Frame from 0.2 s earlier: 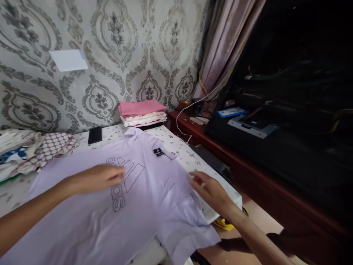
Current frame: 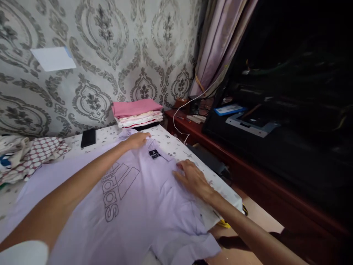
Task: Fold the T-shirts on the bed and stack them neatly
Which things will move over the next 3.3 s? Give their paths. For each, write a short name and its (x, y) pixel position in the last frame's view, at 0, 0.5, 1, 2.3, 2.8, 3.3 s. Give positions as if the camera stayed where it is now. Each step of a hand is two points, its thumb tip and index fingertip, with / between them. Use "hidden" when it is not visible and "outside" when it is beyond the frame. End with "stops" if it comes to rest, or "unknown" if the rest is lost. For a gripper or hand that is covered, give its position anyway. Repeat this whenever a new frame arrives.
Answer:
lavender Adidas T-shirt: (113, 195) (114, 193) (116, 195) (116, 177) (110, 184) (109, 187)
left hand: (146, 140)/(151, 138) (151, 138)/(155, 136) (156, 152)/(154, 143) (181, 158)/(182, 156) (171, 165)/(177, 158) (127, 134)/(122, 131)
right hand: (174, 170)/(176, 167) (181, 165)/(183, 166) (187, 168)/(183, 162) (203, 227)/(205, 233) (174, 172)/(170, 176) (145, 147)/(146, 141)

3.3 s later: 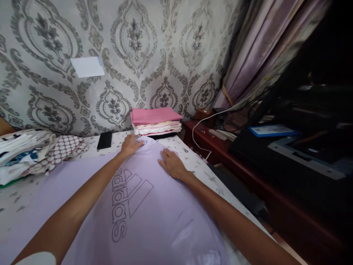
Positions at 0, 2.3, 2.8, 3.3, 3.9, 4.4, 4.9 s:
lavender Adidas T-shirt: (117, 197) (115, 212) (116, 208) (118, 209) (118, 220) (114, 232) (110, 218)
right hand: (159, 160)/(161, 152) (166, 175)/(165, 166) (168, 150)/(168, 151) (173, 147)/(171, 145) (173, 148)/(168, 147) (155, 193)/(149, 180) (145, 180)/(148, 185)

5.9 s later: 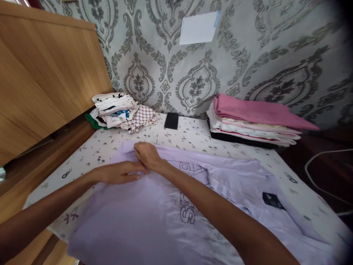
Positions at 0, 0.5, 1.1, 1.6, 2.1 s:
left hand: (142, 176)/(148, 177) (142, 160)/(139, 162) (150, 149)/(152, 138) (152, 155)/(152, 143) (135, 146)/(135, 136)
right hand: (138, 150)/(135, 151) (136, 150)/(133, 151) (174, 150)/(171, 142) (179, 165)/(179, 151) (205, 169)/(202, 156)

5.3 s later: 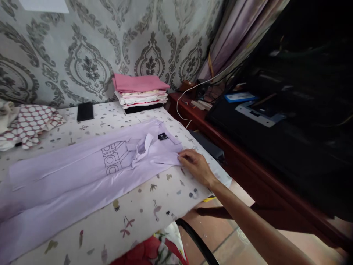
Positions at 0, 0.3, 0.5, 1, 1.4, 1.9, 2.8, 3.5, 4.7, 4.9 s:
lavender Adidas T-shirt: (109, 166) (114, 163) (116, 162) (123, 160) (121, 161) (118, 163) (116, 165) (108, 162) stops
right hand: (179, 157)/(178, 160) (180, 151)/(180, 157) (179, 149)/(178, 153) (183, 155)/(183, 158) (186, 153)/(184, 153) (187, 154)/(182, 147) (187, 155)/(182, 145) (162, 166)/(159, 146) (145, 135)/(147, 128) (145, 135)/(147, 129)

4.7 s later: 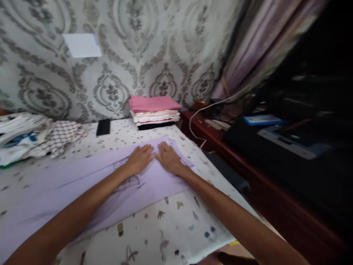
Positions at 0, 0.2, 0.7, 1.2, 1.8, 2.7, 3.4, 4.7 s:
lavender Adidas T-shirt: (113, 171) (113, 171) (113, 171) (113, 171) (113, 171) (117, 180) (121, 182) (123, 182)
left hand: (153, 155)/(154, 148) (145, 170)/(146, 157) (77, 202)/(86, 183) (36, 172)/(48, 162) (55, 205)/(62, 182) (112, 157)/(120, 150) (140, 142)/(147, 144) (156, 150)/(153, 150)
right hand: (155, 152)/(158, 145) (155, 153)/(158, 146) (128, 169)/(127, 159) (121, 169)/(122, 158) (121, 170)/(121, 160) (186, 152)/(184, 150) (178, 152)/(178, 149) (186, 176)/(183, 167)

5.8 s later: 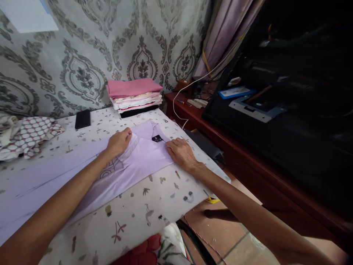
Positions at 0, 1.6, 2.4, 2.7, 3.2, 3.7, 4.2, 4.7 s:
lavender Adidas T-shirt: (106, 171) (105, 172) (84, 184) (81, 185) (74, 185) (80, 184) (80, 183) (47, 195)
left hand: (130, 134)/(131, 134) (121, 131)/(127, 135) unknown
right hand: (168, 147)/(166, 148) (154, 136)/(152, 134) (106, 161)/(102, 151) (99, 162)/(98, 153) (97, 168)/(90, 165) (93, 188)/(92, 177) (127, 159)/(132, 146) (77, 167)/(82, 150)

